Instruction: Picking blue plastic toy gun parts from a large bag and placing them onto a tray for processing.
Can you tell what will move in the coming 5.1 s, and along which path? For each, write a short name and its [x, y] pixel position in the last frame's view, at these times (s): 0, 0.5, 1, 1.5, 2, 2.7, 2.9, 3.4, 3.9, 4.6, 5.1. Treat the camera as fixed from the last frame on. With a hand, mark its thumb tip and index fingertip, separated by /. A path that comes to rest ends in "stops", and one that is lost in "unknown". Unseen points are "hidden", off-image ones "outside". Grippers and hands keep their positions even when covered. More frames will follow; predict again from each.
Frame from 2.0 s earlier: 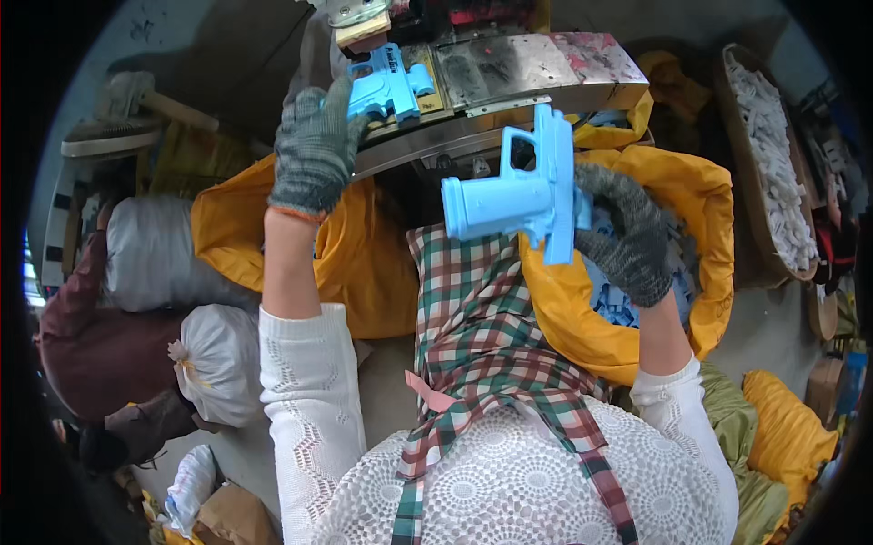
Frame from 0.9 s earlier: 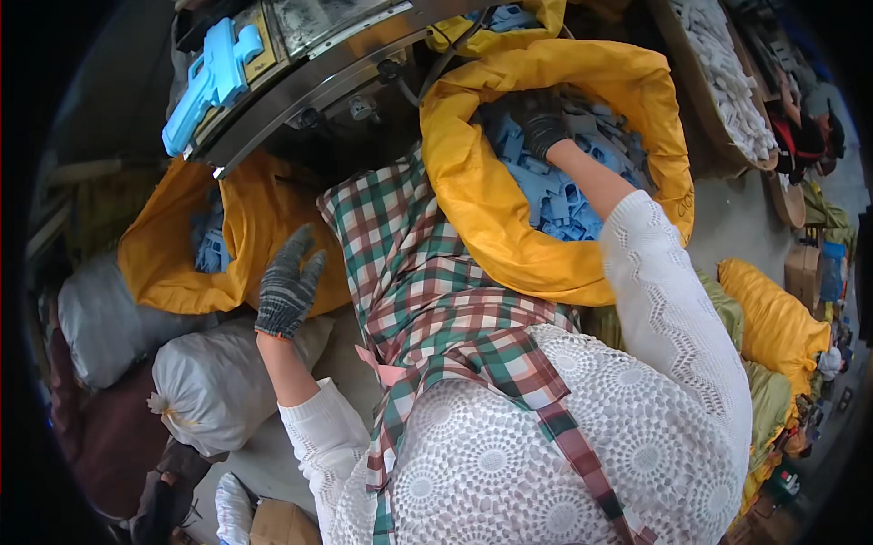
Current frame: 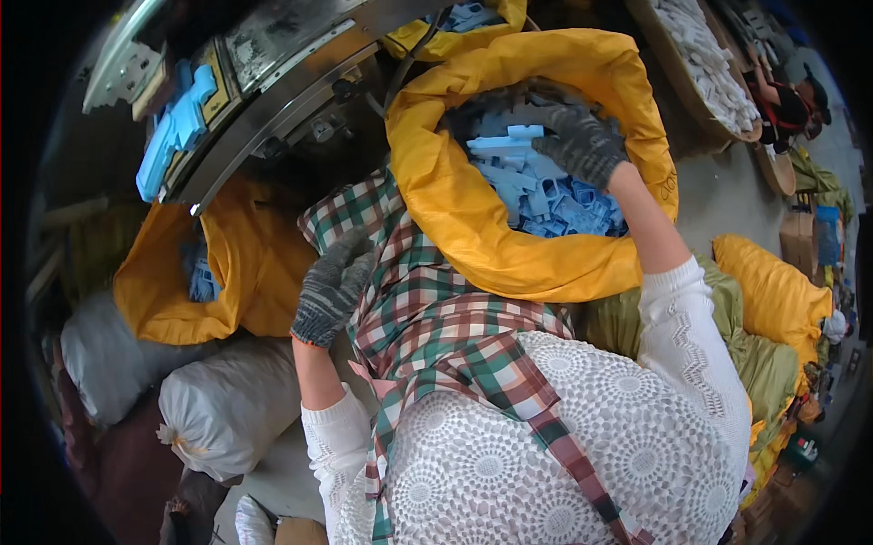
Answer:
blue toy gun shell: [177, 125] [177, 125] [177, 125] [133, 236] hidden hidden hidden hidden hidden hidden hidden
blue toy gun shell: [516, 147] [417, 219] [360, 148] [186, 115] [181, 116] [181, 116] [181, 116] [181, 116] [172, 175] hidden hidden
blue toy gun shell: hidden hidden hidden hidden hidden [523, 158] [416, 212] [398, 142] [240, 101] [181, 112] [181, 112]
left hand: [371, 262]/[364, 232] [390, 232]/[387, 207] [139, 170]/[110, 164] [161, 256]/[121, 264] [238, 289]/[225, 265] [358, 276]/[350, 242] [399, 238]/[387, 202] [189, 183]/[146, 174] [196, 221]/[155, 207] [266, 269]/[261, 250] [336, 278]/[326, 253]
right hand: [533, 147]/[528, 125] [470, 199]/[458, 156] [448, 171]/[422, 123] [234, 104]/[207, 79] [462, 115]/[434, 101] [535, 142]/[533, 133] [449, 199]/[440, 183] [459, 174]/[453, 117] [308, 113]/[272, 60] [481, 127]/[493, 94] [550, 143]/[546, 122]

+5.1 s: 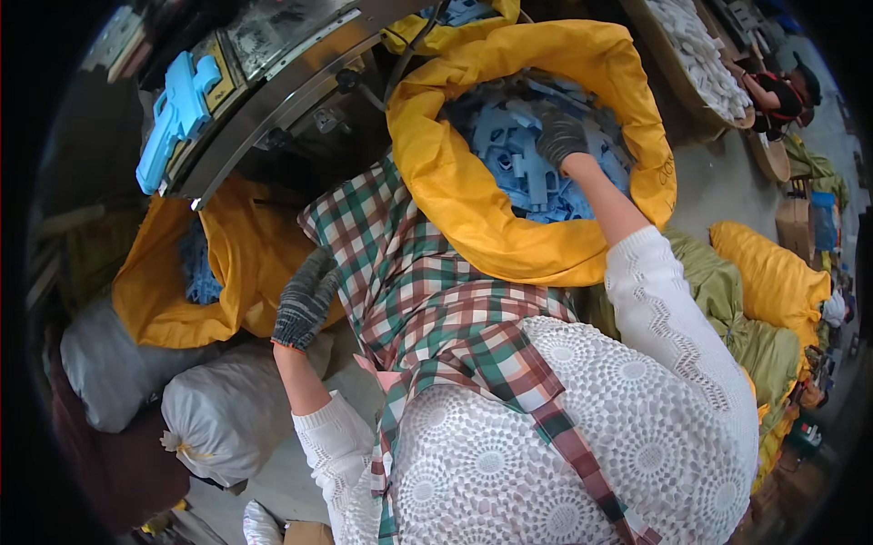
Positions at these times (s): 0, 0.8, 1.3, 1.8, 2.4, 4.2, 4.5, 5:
blue toy gun shell: [177, 113] [177, 113] [192, 101] [183, 278] hidden hidden hidden hidden
blue toy gun shell: hidden [392, 189] [354, 114] [198, 105] [179, 112] [149, 260] hidden hidden
left hand: [336, 276]/[325, 251] [370, 235]/[337, 192] [183, 154]/[154, 127] [184, 293]/[142, 297] [282, 250]/[269, 227] [171, 289]/[131, 295] [226, 287]/[193, 267] [310, 277]/[294, 248]
right hand: [543, 133]/[537, 113] [435, 219]/[414, 189] [409, 158]/[394, 77] [225, 74]/[196, 59] [521, 164]/[491, 158] [227, 95]/[200, 71] [328, 84]/[310, 72] [477, 149]/[465, 130]

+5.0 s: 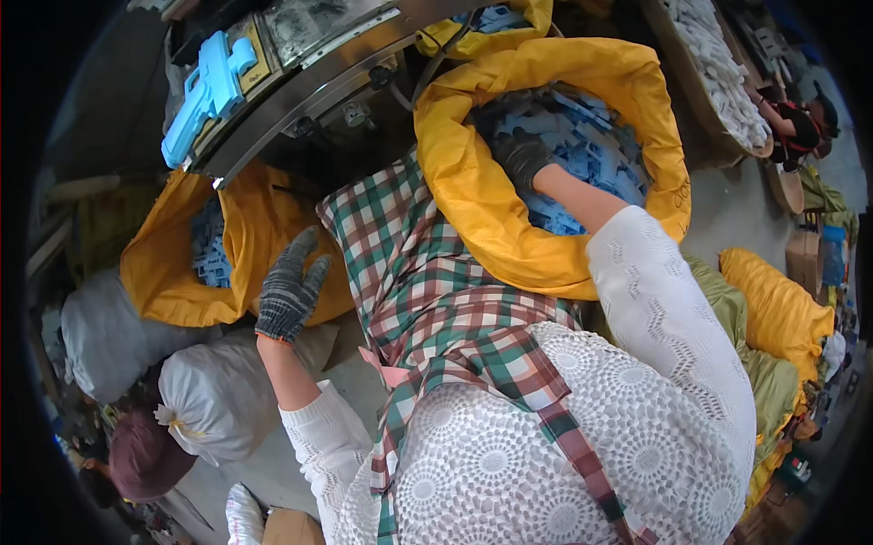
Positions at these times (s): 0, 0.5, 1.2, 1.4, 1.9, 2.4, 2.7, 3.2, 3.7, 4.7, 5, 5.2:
blue toy gun shell: [209, 91] [209, 91] [209, 91] [209, 91] [197, 115] hidden hidden hidden hidden hidden hidden hidden
blue toy gun shell: hidden [450, 191] [388, 182] [396, 103] [272, 69] [205, 92] [205, 92] [205, 92] [205, 92] [167, 257] hidden hidden
blue toy gun shell: hidden hidden hidden hidden hidden hidden hidden [510, 157] [401, 189] [203, 92] stops
left hand: [325, 264]/[312, 234] [440, 274]/[423, 198] [388, 229]/[364, 171] [295, 168]/[246, 139] [199, 180]/[160, 155] [226, 259]/[184, 239] [291, 258]/[273, 226] [385, 245]/[375, 205] [368, 235]/[376, 213] [160, 277]/[122, 273] unknown
right hand: [502, 154]/[492, 134] [504, 135]/[492, 107] [442, 211]/[421, 162] [463, 145]/[453, 88] [332, 80]/[316, 28] [359, 52]/[340, 31] [533, 198]/[522, 176] [522, 148]/[508, 102] [471, 213]/[444, 180] [255, 69]/[229, 49] [410, 81]/[391, 61] [503, 170]/[498, 159]

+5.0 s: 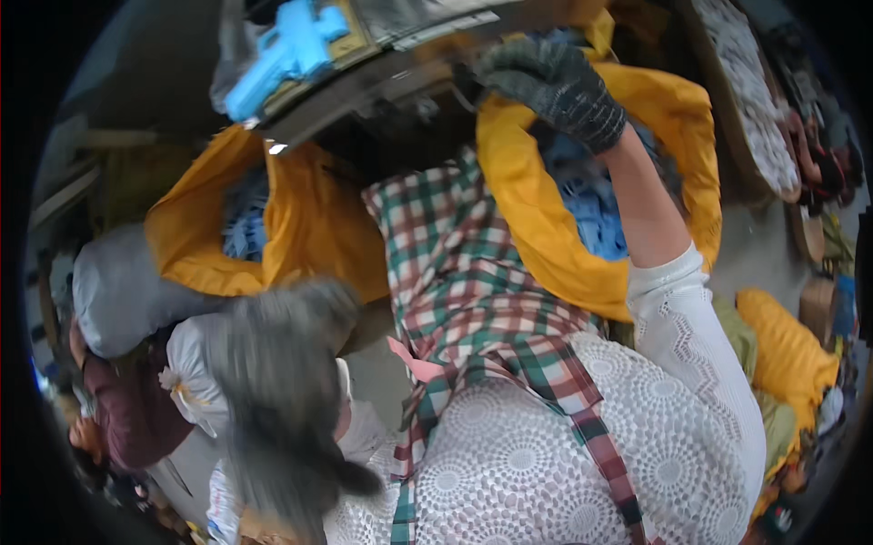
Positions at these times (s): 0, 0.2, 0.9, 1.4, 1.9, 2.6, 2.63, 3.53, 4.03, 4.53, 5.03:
blue toy gun shell: [291, 52] [291, 52] [291, 52] [291, 52] [291, 52] [209, 199] [221, 205] hidden hidden hidden hidden
blue toy gun shell: hidden hidden hidden [535, 182] [534, 109] [292, 53] [299, 52] [302, 55] [302, 55] [302, 55] [302, 70]
blue toy gun shell: hidden hidden hidden hidden hidden hidden hidden hidden [522, 194] [496, 141] [413, 54]
right hand: [499, 92]/[484, 69] [558, 190]/[555, 179] [547, 214]/[544, 205] [581, 200]/[582, 183] [573, 170]/[582, 120] [354, 47]/[329, 15] [354, 43]/[328, 14] [529, 162]/[521, 142] [563, 195]/[557, 145] [552, 179]/[547, 140] [466, 91]/[459, 30]

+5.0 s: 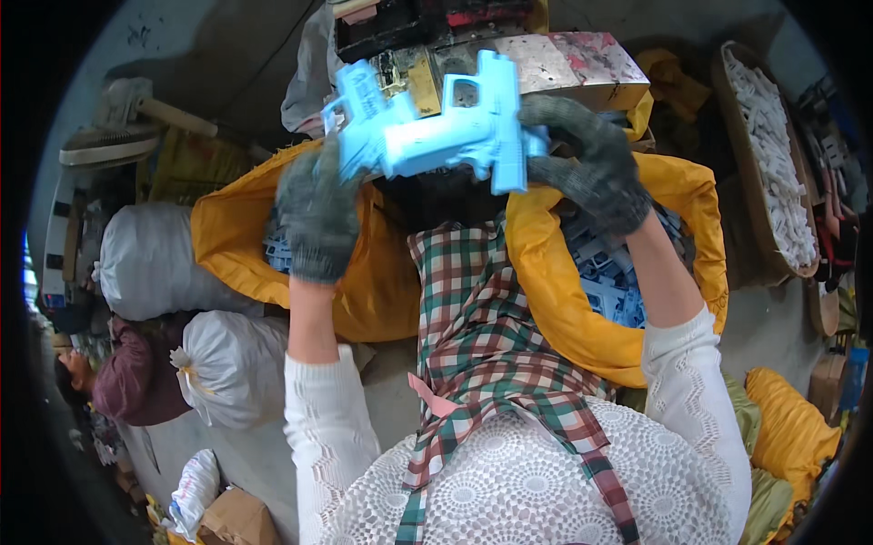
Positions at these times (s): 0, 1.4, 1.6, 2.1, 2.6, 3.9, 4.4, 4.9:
blue toy gun shell: [475, 128] [374, 103] [374, 103] [374, 103] [381, 92] hidden hidden hidden
blue toy gun shell: hidden [556, 256] [471, 274] [557, 184] [553, 164] [370, 104] stops
blue toy gun shell: hidden hidden hidden hidden hidden [604, 238] [571, 260] [519, 272]
left hand: [341, 175]/[320, 139] [446, 296]/[444, 260] [488, 302]/[483, 266] [413, 220]/[404, 199] [348, 131]/[347, 80] [436, 302]/[433, 259] [501, 332]/[508, 291] [493, 287]/[496, 246]
right hand: [515, 166]/[515, 109] [569, 269]/[576, 257] [526, 300]/[531, 249] [602, 233]/[615, 196] [583, 216]/[597, 161] [612, 244]/[616, 231] [519, 319]/[500, 306] [541, 309]/[536, 270]

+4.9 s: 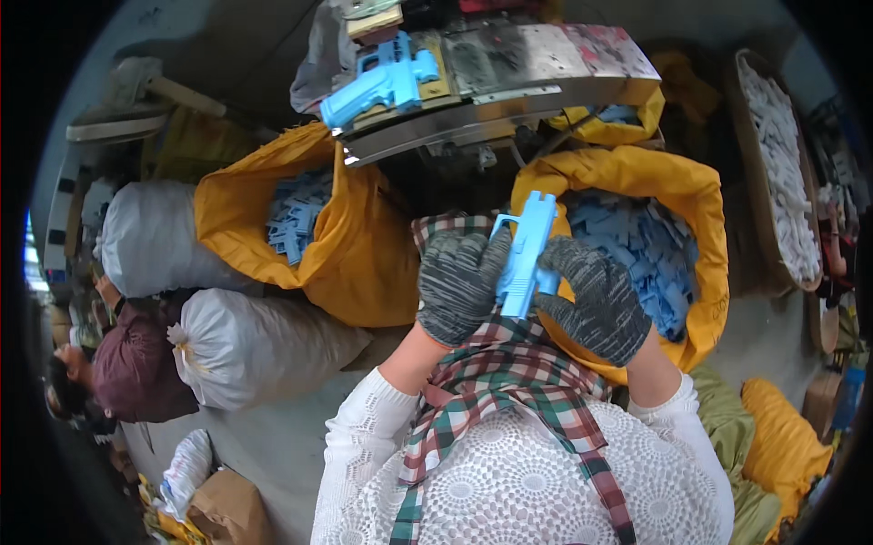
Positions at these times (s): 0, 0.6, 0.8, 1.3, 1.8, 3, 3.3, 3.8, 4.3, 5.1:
blue toy gun shell: [385, 80] [400, 68] [314, 155] [462, 176] [772, 116] hidden hidden hidden hidden hidden
blue toy gun shell: [525, 256] [547, 163] [437, 93] [364, 68] stops
small yellow bag of blue parts: [611, 119] [611, 119] [611, 119] [611, 119] [611, 119] [605, 93] [601, 90] [631, 98] [624, 93] [633, 118]
left hand: [498, 270]/[504, 228] [367, 108]/[356, 60] [318, 201]/[281, 176] [453, 244]/[437, 228] [448, 287]/[432, 252] [578, 111]/[594, 62] [583, 83]/[596, 22] [589, 80]/[604, 28] [594, 78]/[600, 30] [605, 72]/[613, 17]
right hand: [545, 295]/[543, 255] [572, 217]/[598, 155] [493, 124]/[480, 74] [500, 257]/[517, 151] [738, 146]/[769, 133] [601, 129]/[605, 114] [600, 118]/[590, 123] [629, 140]/[614, 140] [556, 117]/[559, 116] [613, 251]/[624, 229]

